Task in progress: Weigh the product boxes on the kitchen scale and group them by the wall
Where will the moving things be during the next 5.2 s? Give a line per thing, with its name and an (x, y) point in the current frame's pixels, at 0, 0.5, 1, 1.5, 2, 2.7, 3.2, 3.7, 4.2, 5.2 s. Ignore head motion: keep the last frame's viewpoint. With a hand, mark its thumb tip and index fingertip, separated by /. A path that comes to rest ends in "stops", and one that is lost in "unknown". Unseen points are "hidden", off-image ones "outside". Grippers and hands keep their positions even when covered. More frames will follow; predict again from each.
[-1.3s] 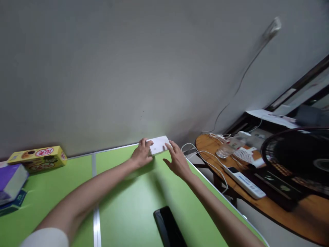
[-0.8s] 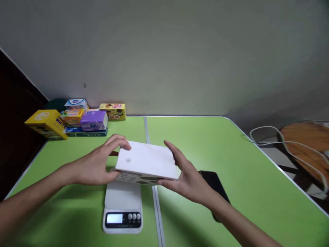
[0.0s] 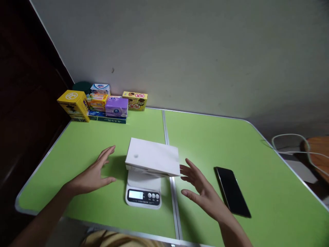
white cardboard product box: (153, 158) (154, 158) (96, 132) (75, 118) (73, 118) (73, 118) (73, 118) (70, 116) (130, 149) (146, 162)
left hand: (113, 176)/(114, 147) (130, 174)/(134, 145) (84, 143)/(86, 134) (66, 122)/(68, 119) (82, 151)/(85, 143) (140, 202)/(138, 179) (90, 143)/(86, 128) (63, 121)/(60, 114) (103, 167)/(102, 147) unknown
right hand: (183, 186)/(187, 160) (166, 178)/(168, 153) (107, 142)/(108, 126) (85, 128)/(89, 114) (102, 144)/(103, 139) (142, 198)/(136, 178) (108, 152)/(115, 137) (80, 125)/(86, 108) (145, 162)/(144, 135) (168, 183)/(168, 153)

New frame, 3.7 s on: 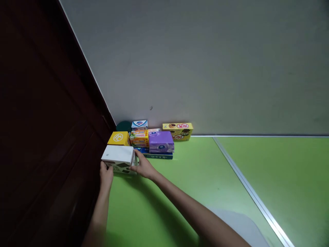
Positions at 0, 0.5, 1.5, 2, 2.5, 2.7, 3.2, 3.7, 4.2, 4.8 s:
white cardboard product box: (119, 159) (227, 226) (248, 245) outside outside outside outside outside stops
purple tissue pack: (161, 142) (161, 142) (161, 142) (161, 142) (161, 142) (161, 142) (161, 142) (161, 142) (161, 142) (193, 163)
left hand: (112, 164)/(108, 156) outside/(174, 213) unknown
right hand: (129, 170)/(132, 148) outside/(241, 199) outside/(290, 230) outside outside outside outside outside/(313, 186) (185, 152)/(181, 147) (216, 173)/(207, 157)

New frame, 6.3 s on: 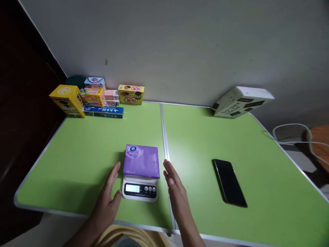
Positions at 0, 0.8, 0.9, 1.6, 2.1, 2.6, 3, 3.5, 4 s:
purple tissue pack: (141, 162) (242, 134) (241, 129) (236, 122) (238, 120) stops
yellow cream puff snack box: (131, 95) (131, 95) (131, 95) (131, 95) (131, 95) (131, 95) (131, 95) (135, 94) (146, 143)
left hand: (119, 188)/(118, 166) (244, 158)/(235, 133) (245, 150)/(236, 127) (241, 141)/(229, 120) (237, 131)/(227, 112) (153, 152)/(156, 135) (123, 119)/(121, 107) (125, 97)/(121, 85) (121, 163)/(119, 136)
right hand: (168, 176)/(166, 161) (266, 140)/(258, 137) (265, 132)/(258, 131) (251, 121)/(249, 121) (257, 113)/(261, 112) (156, 142)/(149, 139) (133, 113)/(134, 107) (140, 101)/(141, 92) (164, 162)/(165, 142)

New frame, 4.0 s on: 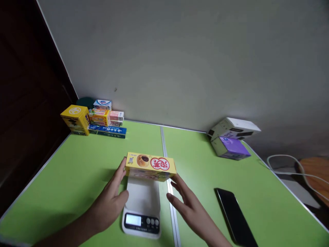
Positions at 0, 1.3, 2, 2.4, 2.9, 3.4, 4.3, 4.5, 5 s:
yellow cream puff snack box: (150, 167) (147, 184) (181, 166) (231, 151) (214, 135) (205, 126) stops
left hand: (127, 189)/(125, 158) (111, 197)/(110, 172) (171, 174)/(163, 161) (215, 154)/(214, 144) (202, 137)/(203, 129) (197, 127)/(196, 122) (179, 155)/(180, 146) (153, 153)/(158, 144) (110, 139)/(113, 132)
right hand: (168, 190)/(168, 167) (181, 211)/(180, 189) (208, 179)/(203, 166) (242, 158)/(238, 155) (224, 143)/(229, 137) (203, 134)/(215, 127) (183, 153)/(178, 147) (158, 150)/(154, 144) (122, 135)/(121, 128)

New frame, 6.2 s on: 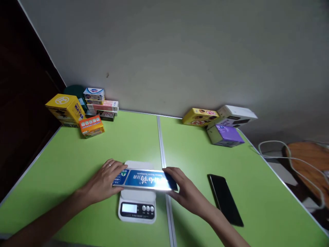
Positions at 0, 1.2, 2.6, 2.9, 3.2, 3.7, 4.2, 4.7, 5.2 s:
yellow cream puff snack box: (200, 117) (200, 117) (201, 113) (204, 112) (204, 111) (204, 112) (207, 112) stops
long blue toothpaste box: (145, 180) (141, 175) (190, 129) (189, 123) stops
small orange box: (91, 126) (91, 126) (91, 126) (91, 126) (91, 126) (91, 126) (91, 126) (98, 128) (121, 143)
left hand: (121, 185)/(128, 168) (119, 177)/(123, 164) (182, 127)/(180, 121) (182, 121)/(180, 115) (181, 120)/(179, 113) (180, 120)/(177, 112) (148, 146)/(152, 136) (90, 141)/(80, 128) (110, 167)/(104, 146)
right hand: (168, 188)/(163, 170) (183, 190)/(177, 170) (213, 108)/(209, 104) (220, 107)/(212, 100) (218, 108)/(211, 100) (222, 110)/(213, 101) (161, 144)/(153, 137) (103, 130)/(101, 121) (127, 159)/(118, 140)

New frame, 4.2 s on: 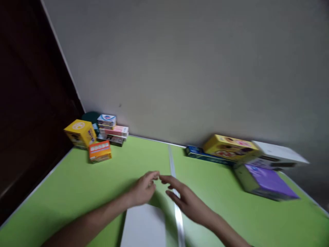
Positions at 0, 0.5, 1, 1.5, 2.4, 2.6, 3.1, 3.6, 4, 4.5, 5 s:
small orange box: (100, 152) (105, 152) (125, 174) (142, 227) (138, 230) (135, 232) (196, 225) (302, 189) (286, 176) (280, 175) (280, 175)
left hand: (154, 184)/(159, 171) (94, 166)/(87, 152) (107, 205)/(106, 176) outside/(119, 225) outside/(124, 201) outside/(122, 201) (190, 242)/(176, 193) (297, 206)/(271, 168) (280, 186)/(259, 163) (257, 201)/(252, 178) (146, 186)/(153, 174)
right hand: (168, 186)/(159, 174) (108, 157)/(108, 146) (127, 201)/(120, 172) outside/(156, 234) outside/(161, 214) outside/(158, 208) outside/(221, 216) (328, 205)/(316, 199) (308, 182)/(297, 185) (285, 199)/(278, 195) (146, 186)/(142, 181)

